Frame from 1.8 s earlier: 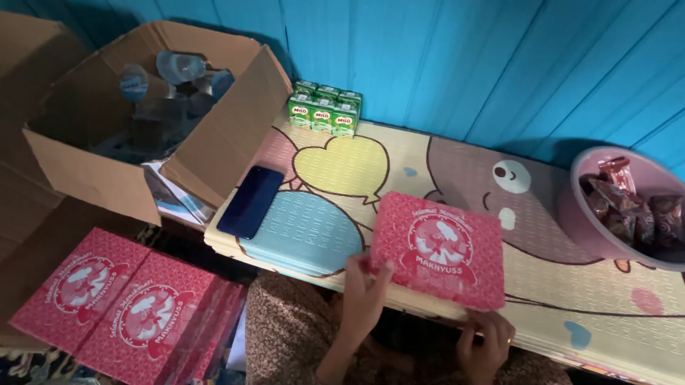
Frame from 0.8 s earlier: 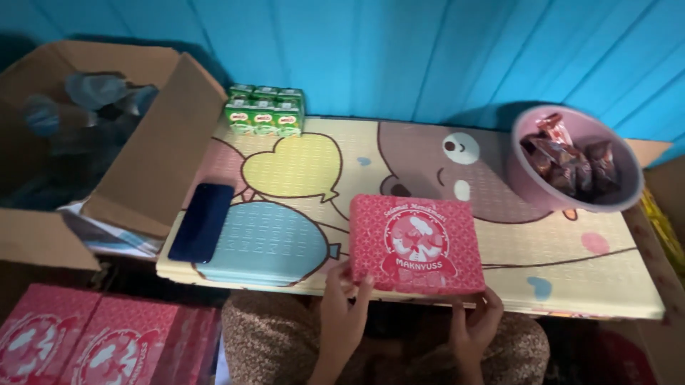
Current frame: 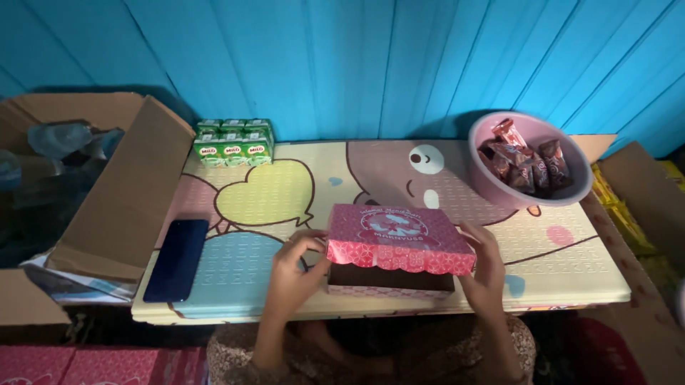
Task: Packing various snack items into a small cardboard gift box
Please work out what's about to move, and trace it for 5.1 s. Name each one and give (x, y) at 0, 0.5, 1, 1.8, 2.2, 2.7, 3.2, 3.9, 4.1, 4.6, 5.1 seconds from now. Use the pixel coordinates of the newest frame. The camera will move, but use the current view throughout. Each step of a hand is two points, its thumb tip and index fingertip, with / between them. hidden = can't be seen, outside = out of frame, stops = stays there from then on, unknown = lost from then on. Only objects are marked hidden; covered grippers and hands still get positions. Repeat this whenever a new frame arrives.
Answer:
pink cardboard gift box: (396, 250) (395, 232) (392, 203) (387, 214) (387, 216) (385, 206) stops
left hand: (329, 260)/(322, 257) (341, 218)/(327, 179) (344, 182)/(340, 176) (339, 183)/(331, 195) (336, 182)/(332, 195) (336, 178)/(337, 191) (335, 184)/(334, 207) (335, 183)/(333, 207) (337, 184)/(334, 207) (342, 174)/(327, 171) (335, 184)/(322, 158)
right hand: (449, 262)/(463, 226) (438, 225)/(431, 191) (432, 161)/(446, 173) (423, 186)/(433, 186) (434, 192)/(439, 190) (429, 183)/(438, 184) (421, 179)/(438, 181) (419, 176)/(438, 182) (424, 181)/(437, 188) (417, 181)/(445, 170) (425, 182)/(443, 157)

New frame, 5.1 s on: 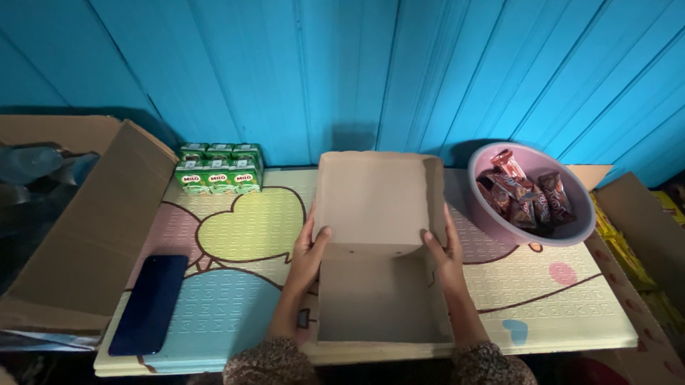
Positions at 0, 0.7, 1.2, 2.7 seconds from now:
left hand: (329, 232)/(314, 203) (311, 238)/(319, 204) (323, 232)/(319, 204) (339, 240)/(316, 211)
right hand: (426, 231)/(444, 204) (438, 238)/(438, 207) (440, 234)/(439, 207) (432, 236)/(439, 212)

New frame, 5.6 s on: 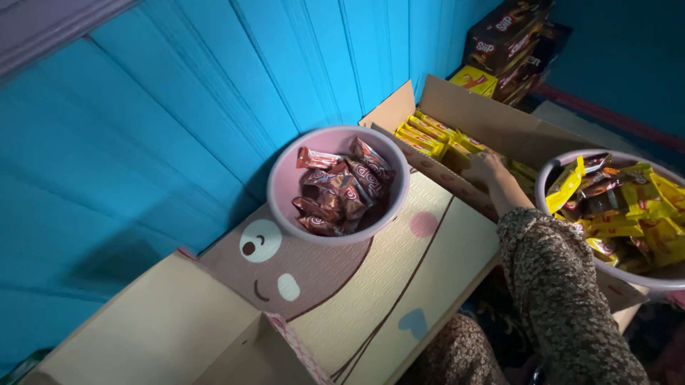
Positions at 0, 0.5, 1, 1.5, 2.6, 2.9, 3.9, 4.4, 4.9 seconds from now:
yellow Nabati wafer pack: (462, 156) (459, 156) (457, 153) (403, 250) outside outside outside outside outside
right hand: (459, 176)/(474, 167) (468, 154)/(466, 148) (474, 163)/(474, 153) (415, 301)/(407, 249) outside outside outside outside outside

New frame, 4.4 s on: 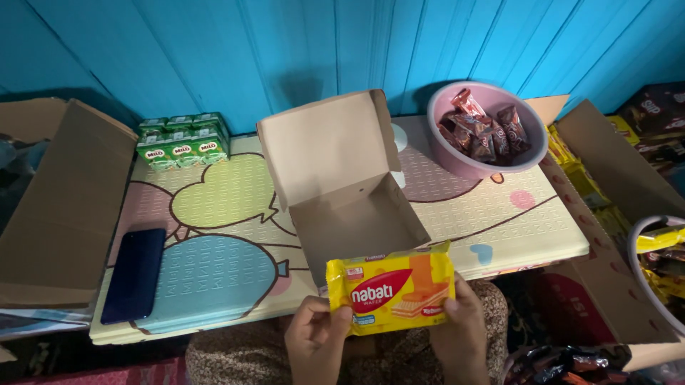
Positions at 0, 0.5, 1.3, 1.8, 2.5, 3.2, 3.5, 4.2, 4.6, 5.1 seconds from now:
yellow Nabati wafer pack: (391, 290) (397, 296) (402, 297) (395, 295) (399, 302) (372, 288) stops
left hand: (346, 314)/(339, 315) (354, 312)/(365, 306) (359, 313)/(372, 312) (356, 317)/(372, 323) (360, 320)/(376, 323) (337, 313)/(348, 295) (338, 313)/(347, 296) (353, 321)/(351, 299) (359, 329)/(353, 307) (358, 329)/(350, 309)
right hand: (446, 303)/(429, 270) (456, 287)/(431, 270) (463, 289)/(438, 281) (458, 289)/(429, 279) (420, 309)/(432, 290) (424, 312)/(415, 272) (422, 310)/(423, 271) (403, 330)/(415, 285) (411, 334)/(428, 292) (409, 329)/(424, 294)

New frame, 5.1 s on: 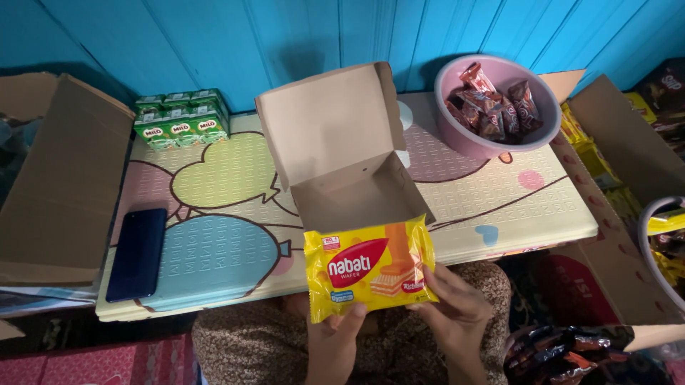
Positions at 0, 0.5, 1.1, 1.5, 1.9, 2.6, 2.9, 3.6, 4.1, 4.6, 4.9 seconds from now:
yellow Nabati wafer pack: (369, 267) (371, 268) (394, 284) (395, 282) (391, 281) (390, 288) (399, 282) (394, 276) (401, 264) (398, 287) (390, 294)
left hand: (359, 308)/(352, 288) (364, 308)/(358, 292) (379, 315)/(379, 307) (378, 312)/(378, 296) (377, 309)/(379, 297) (386, 322)/(378, 290) (392, 312)/(397, 292) (361, 306)/(366, 270) (372, 313)/(349, 266) (346, 301)/(344, 294) (338, 302)/(337, 295)
right hand: (411, 308)/(427, 274) (430, 306)/(429, 275) (453, 273)/(448, 271) (451, 273)/(450, 276) (448, 271)/(445, 267) (430, 292)/(408, 265) (465, 304)/(410, 278) (433, 300)/(409, 269) (421, 299)/(413, 269) (444, 298)/(438, 254) (440, 298)/(428, 262)

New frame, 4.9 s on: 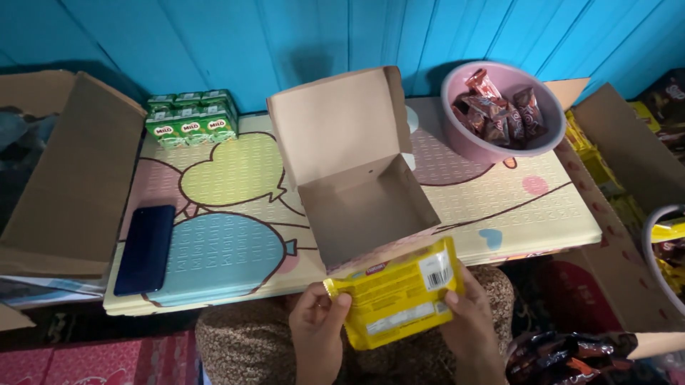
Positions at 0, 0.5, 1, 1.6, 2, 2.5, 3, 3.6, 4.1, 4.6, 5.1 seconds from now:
yellow Nabati wafer pack: (396, 294) (395, 284) (401, 291) (400, 292) (384, 302) (390, 307) (392, 310) (392, 307) (391, 294) stops
left hand: (344, 300)/(344, 293) (364, 308)/(357, 277) (370, 310)/(360, 275) (370, 311)/(361, 279) (337, 299)/(342, 292) (340, 297)/(347, 300) (345, 293)/(357, 293) (344, 291)/(357, 297) (370, 315)/(361, 279) (385, 313)/(365, 278) (379, 308)/(364, 280)
right hand: (446, 299)/(434, 263) (441, 295)/(429, 279) (451, 290)/(436, 271) (449, 290)/(435, 269) (434, 305)/(422, 288) (440, 300)/(424, 284) (445, 290)/(429, 279) (443, 284)/(426, 276) (444, 278)/(426, 273) (406, 313)/(418, 262) (413, 298)/(417, 267)

